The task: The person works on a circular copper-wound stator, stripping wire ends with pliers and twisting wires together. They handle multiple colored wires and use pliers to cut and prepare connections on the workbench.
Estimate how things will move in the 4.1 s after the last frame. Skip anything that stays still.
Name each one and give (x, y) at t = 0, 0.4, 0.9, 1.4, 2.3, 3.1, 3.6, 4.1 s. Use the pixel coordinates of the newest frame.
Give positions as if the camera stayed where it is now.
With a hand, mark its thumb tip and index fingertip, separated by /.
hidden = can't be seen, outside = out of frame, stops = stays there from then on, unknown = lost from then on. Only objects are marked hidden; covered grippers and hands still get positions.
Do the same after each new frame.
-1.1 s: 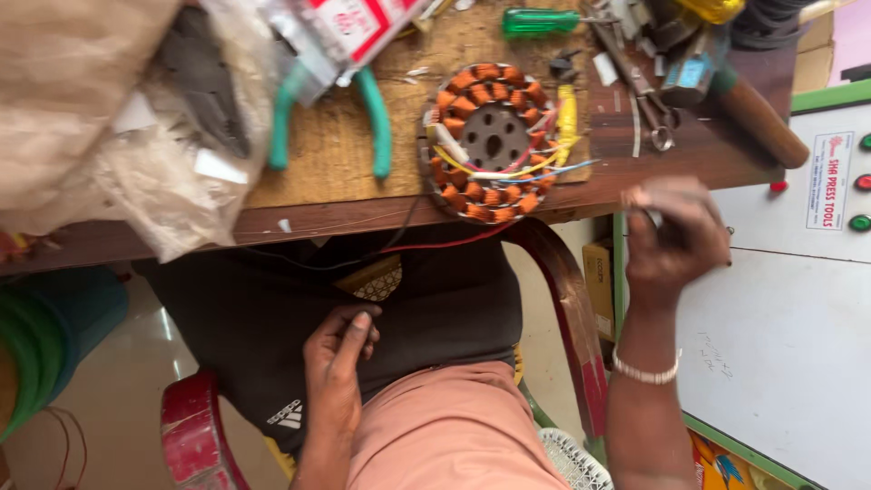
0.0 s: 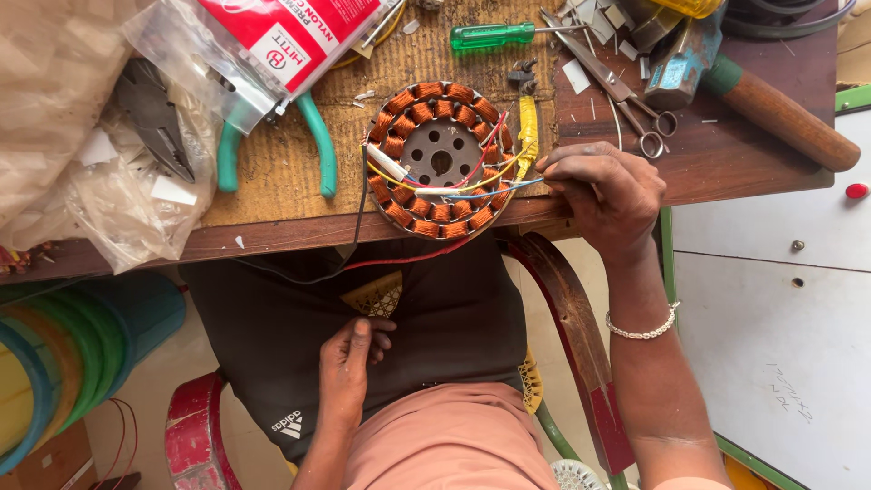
black lead wire: (358, 229) (358, 229) (358, 229) (358, 229) (339, 217) (336, 216) (326, 218) (322, 182)
left hand: (364, 321)/(390, 332) (322, 325)/(380, 333) (302, 332)/(368, 337) (354, 373)/(357, 353) (311, 151)/(331, 144) (259, 179)/(281, 163) (300, 181)/(302, 155) (299, 195)/(285, 199)
right hand: (547, 164)/(557, 166) (612, 166)/(587, 150) (546, 172)/(562, 169) (547, 233)/(542, 210) (329, 177)/(318, 100) (330, 187)/(346, 167) (331, 189)/(342, 166) (318, 185)/(309, 163)

